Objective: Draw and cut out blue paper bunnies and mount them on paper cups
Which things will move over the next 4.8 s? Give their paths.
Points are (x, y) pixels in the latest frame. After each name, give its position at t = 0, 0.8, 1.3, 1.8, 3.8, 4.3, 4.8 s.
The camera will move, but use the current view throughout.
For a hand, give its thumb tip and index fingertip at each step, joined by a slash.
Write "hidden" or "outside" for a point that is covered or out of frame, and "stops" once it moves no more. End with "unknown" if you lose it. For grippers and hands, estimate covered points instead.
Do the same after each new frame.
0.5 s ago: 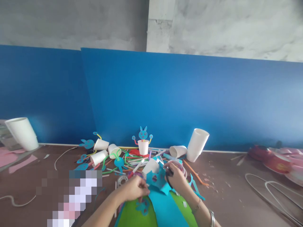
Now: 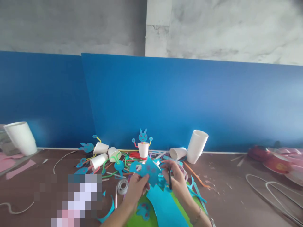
black-handled scissors: (170, 179) (154, 187) (155, 185) stops
left hand: (150, 173)/(148, 185) (146, 172)/(149, 179) (149, 175)/(151, 179) (150, 177)/(153, 180) (149, 177)/(152, 182) (150, 176)/(150, 177) (150, 176)/(152, 179)
right hand: (163, 173)/(163, 166) (144, 190)/(146, 191) (147, 190)/(148, 189) (147, 190)/(149, 188) (149, 183)/(149, 190) (146, 187)/(149, 190) (148, 185)/(150, 190)

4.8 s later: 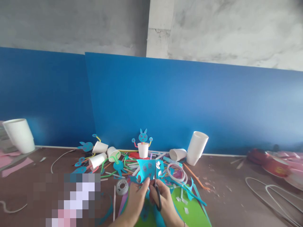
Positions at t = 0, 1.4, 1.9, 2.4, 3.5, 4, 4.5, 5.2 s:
left hand: (150, 176)/(152, 179) (149, 176)/(153, 183) (149, 175)/(150, 187) (149, 175)/(148, 191) unknown
right hand: (148, 185)/(150, 191) (144, 188)/(149, 190) (146, 185)/(147, 189) (145, 185)/(149, 188) (145, 188)/(149, 182) (145, 187)/(149, 179) (145, 186)/(148, 179) (144, 189)/(147, 180)

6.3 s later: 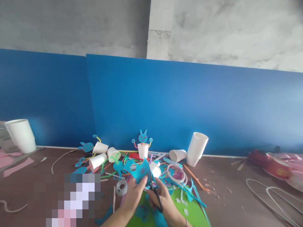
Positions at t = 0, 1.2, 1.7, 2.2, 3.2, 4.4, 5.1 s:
blue paper with bunny drawing: (143, 172) (140, 171) (135, 168) (141, 172) stops
left hand: (146, 176)/(147, 175) (145, 176)/(144, 175) (143, 171)/(142, 177) (148, 176)/(147, 175) stops
right hand: (144, 189)/(146, 181) (143, 191)/(145, 181) (146, 192)/(147, 176) stops

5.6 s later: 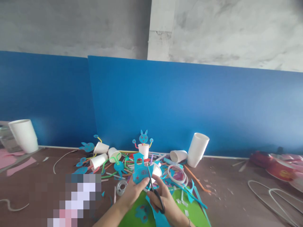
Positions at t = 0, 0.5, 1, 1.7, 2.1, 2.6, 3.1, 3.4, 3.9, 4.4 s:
left hand: (149, 177)/(149, 171) (146, 172)/(144, 165) (148, 175)/(147, 166) (148, 175)/(147, 164) (147, 176)/(148, 168) (144, 176)/(144, 162) unknown

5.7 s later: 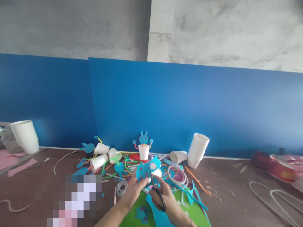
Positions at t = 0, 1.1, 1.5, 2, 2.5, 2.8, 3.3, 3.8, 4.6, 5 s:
blue paper with bunny drawing: (143, 172) (142, 173) (141, 173) (142, 178) (142, 177) (141, 177) (140, 177) stops
left hand: (148, 177)/(148, 168) (146, 177)/(147, 174) (144, 178)/(142, 181) (149, 178)/(146, 167) (150, 180)/(150, 169) (150, 180)/(149, 168) (149, 181)/(149, 169) (148, 182)/(150, 170) (145, 184)/(149, 171) (143, 174)/(145, 168)
right hand: (147, 189)/(148, 177) (147, 192)/(147, 179) (146, 193)/(146, 182) (145, 194)/(146, 180) (146, 193)/(147, 180) (146, 193)/(147, 180) (145, 194)/(147, 182) (145, 198)/(146, 197) (146, 199)/(152, 202) (146, 198)/(148, 198)

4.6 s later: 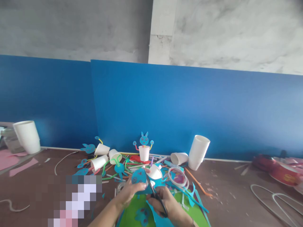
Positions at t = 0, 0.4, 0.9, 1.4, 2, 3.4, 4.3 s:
left hand: (146, 185)/(149, 172) (144, 175)/(145, 169) (146, 179)/(147, 167) (146, 179)/(149, 169) (146, 180)/(149, 170) (145, 182)/(148, 169) (141, 186)/(147, 170)
right hand: (146, 200)/(152, 204) (146, 200)/(148, 200) (147, 198)/(146, 182) (145, 198)/(145, 183) (145, 198)/(145, 182) (147, 201)/(145, 185) (151, 205)/(148, 200)

